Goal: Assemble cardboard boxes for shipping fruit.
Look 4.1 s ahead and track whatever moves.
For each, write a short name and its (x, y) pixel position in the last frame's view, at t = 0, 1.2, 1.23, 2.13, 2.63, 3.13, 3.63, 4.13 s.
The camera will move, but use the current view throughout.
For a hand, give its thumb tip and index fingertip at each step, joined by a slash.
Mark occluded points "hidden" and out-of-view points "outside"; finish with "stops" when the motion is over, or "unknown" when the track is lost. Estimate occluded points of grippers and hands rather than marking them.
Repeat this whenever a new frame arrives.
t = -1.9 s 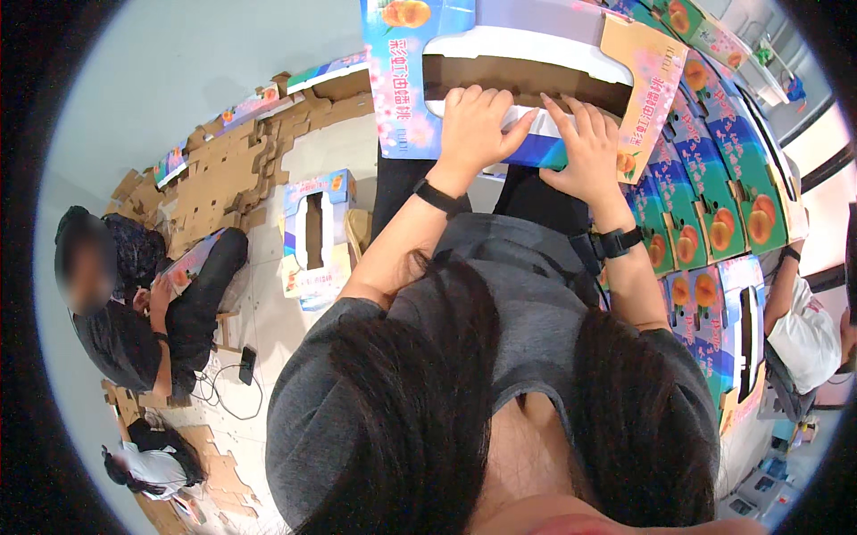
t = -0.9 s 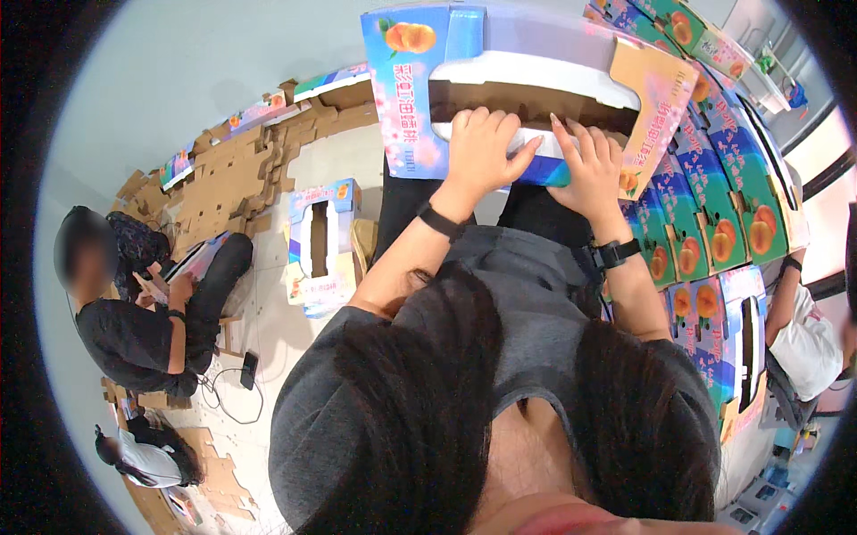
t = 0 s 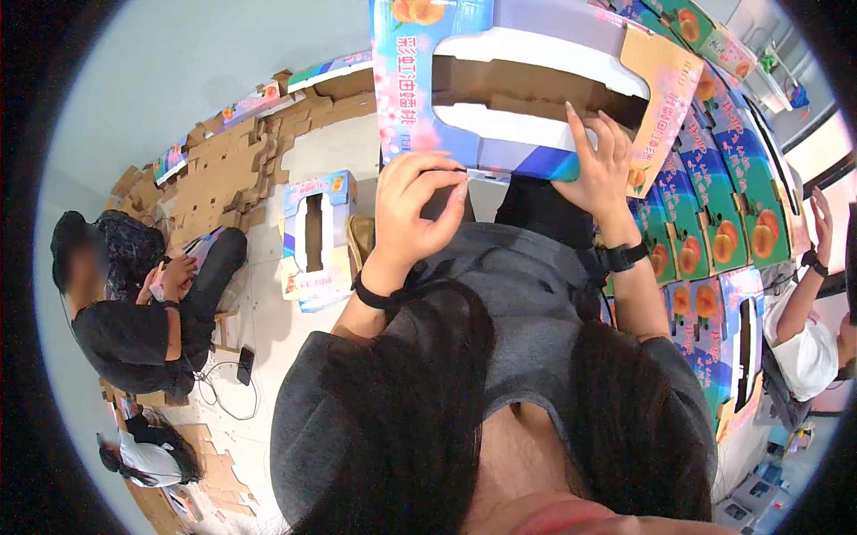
colorful peach-print cardboard box: (533, 88) (732, 79) (743, 84) (745, 149) (750, 157) stops
colorful peach-print cardboard box: (190, 258) (190, 258) (190, 258) (190, 258) (190, 258) (190, 258) (308, 215) (276, 166)
left hand: (458, 187)/(461, 180) (414, 170)/(414, 166) (415, 168)/(415, 164) (376, 158)/(374, 157) (407, 172)/(406, 166) (291, 220)/(285, 209) (346, 249)/(311, 231) (335, 197)/(297, 191)
right hand: (560, 164)/(569, 110) (709, 158)/(740, 106) (728, 160)/(762, 113) (753, 153)/(775, 138) (523, 199)/(548, 194) (528, 197)/(549, 199) stops

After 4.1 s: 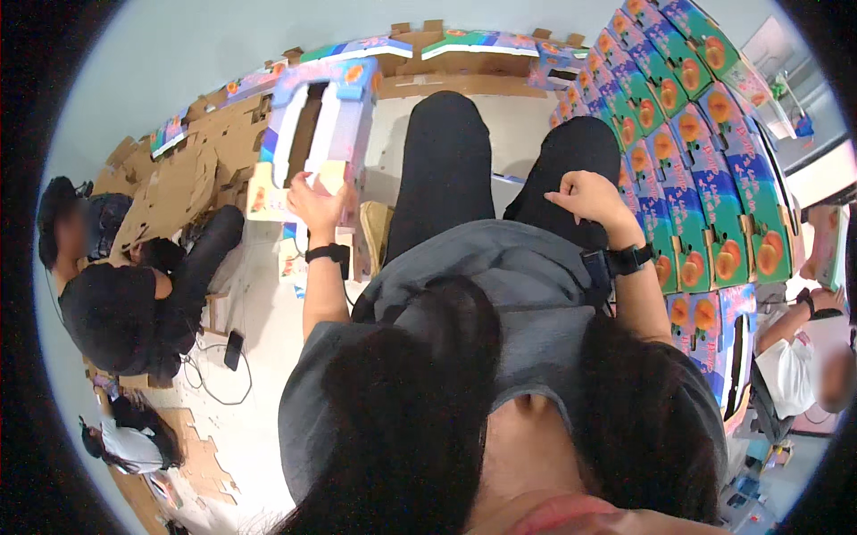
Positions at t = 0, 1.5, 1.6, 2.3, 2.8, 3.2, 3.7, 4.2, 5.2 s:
colorful peach-print cardboard box: (312, 138) (627, 105) (624, 103) (614, 103) (624, 108) (611, 127) (542, 64) (826, 202) (746, 370)
left hand: (345, 181)/(306, 172) (499, 178)/(508, 111) (507, 172)/(513, 105) (518, 120)/(531, 96) (511, 129)/(530, 108) (513, 161)/(541, 138) (408, 265)/(377, 250) (344, 241)/(309, 216) (412, 182)/(404, 188)
right hand: (549, 197)/(570, 204) (592, 136)/(605, 125) (591, 133)/(604, 124) (559, 153)/(579, 104) (575, 133)/(595, 98) (647, 88)/(596, 68) (702, 17)/outside unknown

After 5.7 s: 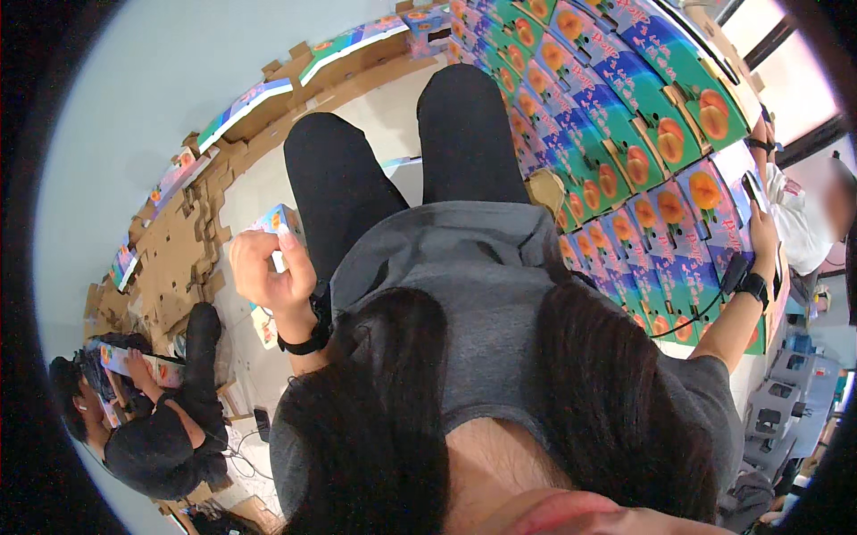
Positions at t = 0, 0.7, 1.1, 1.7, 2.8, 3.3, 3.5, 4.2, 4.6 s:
colorful peach-print cardboard box: (680, 67) (680, 67) (680, 67) (680, 67) (661, 49) (663, 46) (660, 43) (652, 41) (652, 41)
colorful peach-print cardboard box: (734, 241) (696, 232) stops
colorful peach-print cardboard box: (272, 227) (272, 227) (272, 227) (272, 227) (272, 227) (272, 227) (272, 227) (272, 227) (268, 284)
left hand: (281, 229)/(278, 238) (283, 227)/(281, 240) (288, 223)/(287, 239) (290, 219)/(288, 239) (291, 208)/(289, 231) (284, 203)/(282, 225) (281, 200)/(279, 223) (227, 241)/(222, 248) (294, 298)/(278, 295)
right hand: (753, 199)/(754, 217) (718, 137)/(753, 100) (707, 135)/(738, 95) (707, 117)/(738, 88) (679, 44)/(713, 58) (682, 62)/(691, 49) (681, 60)/(693, 46) (442, 153)/(469, 147) (418, 204)/(432, 197)

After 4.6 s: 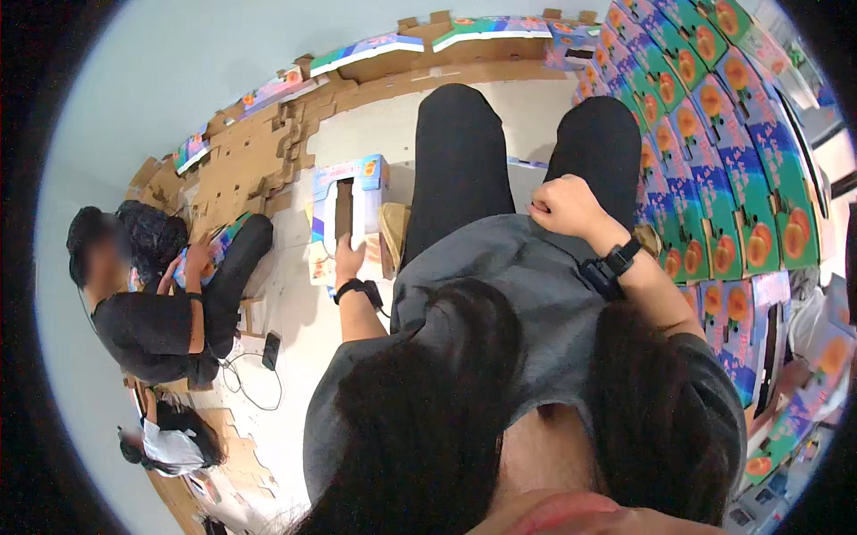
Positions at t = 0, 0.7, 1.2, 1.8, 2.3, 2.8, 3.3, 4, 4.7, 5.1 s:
colorful peach-print cardboard box: (348, 217) (354, 212) (361, 232) stops
colorful peach-print cardboard box: (208, 254) (208, 254) (208, 254) (208, 254) (208, 254) (208, 254) (341, 231) (446, 78) (543, 102) (541, 102)
left hand: (364, 240)/(348, 230) (397, 255)/(370, 243) (398, 263)/(372, 260) (395, 263)/(359, 252) (251, 427)/(219, 468) (272, 212)/(233, 211) (385, 246)/(344, 221) (457, 158)/(440, 118) (562, 187)/(558, 132) (572, 204)/(561, 134)
right hand: (534, 210)/(548, 210) (544, 209)/(558, 209) (543, 206)/(556, 207) (543, 206)/(556, 207) (545, 203)/(558, 205) (545, 205)/(557, 205) (543, 204)/(555, 206) (619, 157)/(632, 165) (602, 162)/(623, 119) (602, 166)/(626, 125)

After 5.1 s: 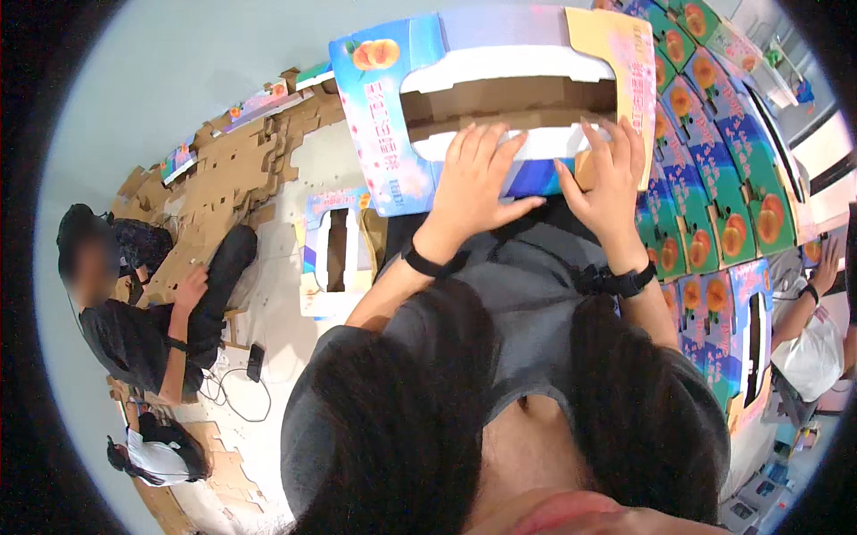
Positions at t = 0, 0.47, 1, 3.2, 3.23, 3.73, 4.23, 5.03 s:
colorful peach-print cardboard box: (498, 104) (508, 123) (509, 119) (507, 134) (495, 134) (514, 126) (518, 131) (519, 133)
left hand: (538, 202)/(521, 135) (540, 195)/(525, 134) (520, 165)/(502, 152) (520, 175)/(497, 167) (521, 175)/(498, 166) (527, 196)/(511, 183) (528, 201)/(514, 185) (527, 204)/(514, 186)
right hand: (564, 163)/(585, 121) (547, 166)/(565, 142) (578, 166)/(584, 149) (604, 178)/(598, 147) (620, 149)/(612, 111) (636, 84)/(647, 65) (656, 106)/(657, 87) (685, 123)/(703, 108)

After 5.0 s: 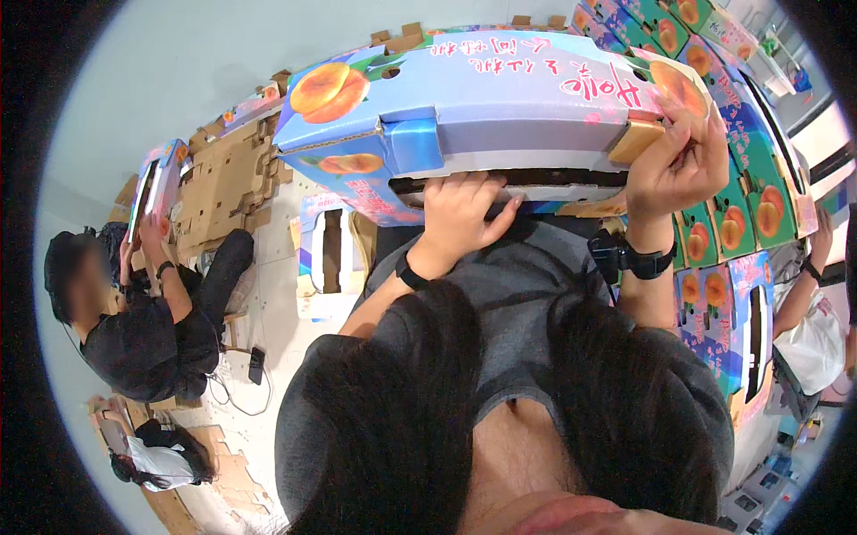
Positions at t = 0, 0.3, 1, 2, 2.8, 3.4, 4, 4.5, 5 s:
colorful peach-print cardboard box: (498, 131) (500, 132) (496, 132) (499, 126) (507, 116) (508, 115) (503, 116) (502, 112) (489, 114)
left hand: (516, 201)/(501, 183) (517, 199)/(502, 182) (516, 202)/(502, 178) (395, 140)/(431, 94) (391, 66)/(416, 41) (386, 80)/(403, 57) (377, 112)/(396, 77) (371, 99)/(400, 71) (433, 179)/(449, 150)
right hand: (676, 113)/(695, 97) (678, 119)/(694, 111) (660, 102)/(658, 119) (656, 107)/(674, 108) (618, 251)/(590, 221) (642, 114)/(600, 80) (635, 107)/(597, 72) (635, 100)/(596, 68) (625, 61)/(583, 40)

